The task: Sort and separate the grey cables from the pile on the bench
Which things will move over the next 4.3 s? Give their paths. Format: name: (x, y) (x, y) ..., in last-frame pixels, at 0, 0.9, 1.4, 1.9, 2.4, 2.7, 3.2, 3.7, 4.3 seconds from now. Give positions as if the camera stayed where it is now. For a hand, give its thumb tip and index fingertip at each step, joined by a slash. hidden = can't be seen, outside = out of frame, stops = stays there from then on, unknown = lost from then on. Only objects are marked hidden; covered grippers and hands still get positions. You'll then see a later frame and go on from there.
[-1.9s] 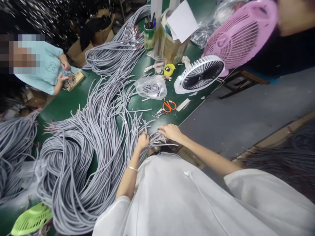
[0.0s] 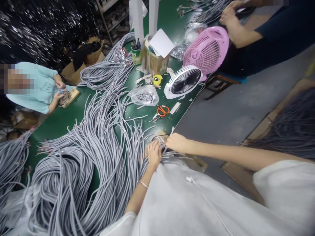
bunch of grey cables: (159, 144) (155, 144) (152, 144) (156, 145) (156, 147) (140, 144) (134, 144) (141, 141) (152, 145)
left hand: (159, 148)/(162, 144) (153, 148)/(157, 142) (152, 144)/(154, 141) (156, 147)/(157, 142) (159, 148)/(160, 145) (143, 145)/(140, 142) (135, 146)/(134, 144) (144, 140)/(145, 143) (153, 143)/(153, 151)
right hand: (168, 145)/(170, 147) (167, 105)/(175, 108) (147, 130)/(148, 131) unknown

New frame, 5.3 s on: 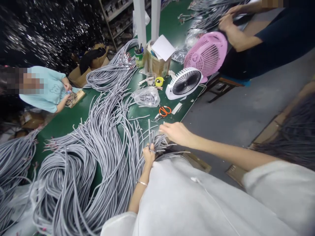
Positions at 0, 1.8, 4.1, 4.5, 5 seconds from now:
right hand: (163, 130)/(165, 131) (161, 122)/(158, 125) (159, 139)/(160, 141) (161, 148)/(165, 149) (167, 121)/(162, 123)

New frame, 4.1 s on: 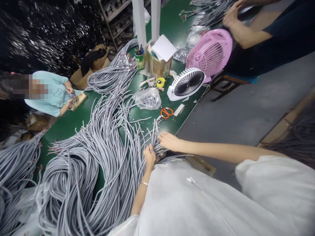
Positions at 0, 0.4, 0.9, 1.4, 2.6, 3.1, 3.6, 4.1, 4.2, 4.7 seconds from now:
bunch of grey cables: (153, 144) (154, 146) (153, 146) (157, 148) (158, 150) (154, 148) (155, 150) (143, 147) (141, 146) (144, 146)
right hand: (162, 142)/(163, 145) (164, 152)/(168, 153) (169, 125)/(165, 127) (173, 147)/(177, 149) (172, 152)/(175, 157) unknown

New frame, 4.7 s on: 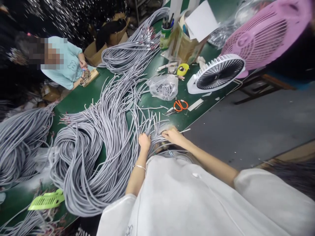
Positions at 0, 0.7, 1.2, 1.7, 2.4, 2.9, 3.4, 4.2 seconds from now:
bunch of grey cables: (147, 134) (138, 134) (146, 138) (150, 139) (152, 141) (150, 140) (146, 141) (168, 160)
left hand: (148, 135)/(146, 135) (142, 135)/(142, 140) (147, 135)/(148, 143) (149, 136)/(151, 144) (150, 137)/(151, 144) (149, 138)/(152, 143) (143, 141)/(147, 140) (166, 159)/(164, 163)
right hand: (162, 134)/(162, 137) (154, 131)/(153, 130) (162, 150)/(163, 150) (175, 139)/(173, 140) (156, 148)/(161, 150) (168, 109)/(170, 112) (170, 121)/(174, 119) (180, 154)/(190, 158)

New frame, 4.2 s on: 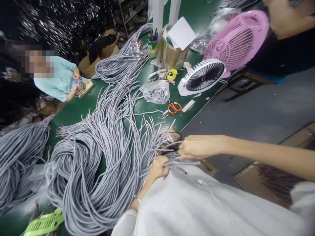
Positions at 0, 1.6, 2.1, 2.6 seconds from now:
bunch of grey cables: (168, 163) (161, 164) (161, 145) (147, 132)
left hand: (167, 163)/(166, 167) (157, 170)/(156, 175) (157, 143)/(160, 150) (149, 138)/(148, 136)
right hand: (179, 156)/(190, 159) (188, 159)/(190, 165) (163, 98)/(170, 100) (150, 126)/(148, 127)

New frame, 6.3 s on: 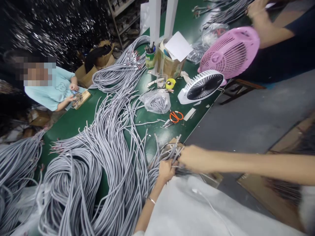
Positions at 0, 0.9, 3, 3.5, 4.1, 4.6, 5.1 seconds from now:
bunch of grey cables: (171, 159) (138, 144) (151, 149) (151, 148) (149, 148) (142, 149) (129, 148)
left hand: (174, 164)/(175, 168) (142, 148)/(141, 148) (152, 148)/(154, 158) (154, 149)/(156, 157) (149, 147)/(151, 156) (139, 147)/(143, 153) (130, 147)/(130, 149)
right hand: (186, 157)/(186, 161) (164, 144)/(163, 146) unknown

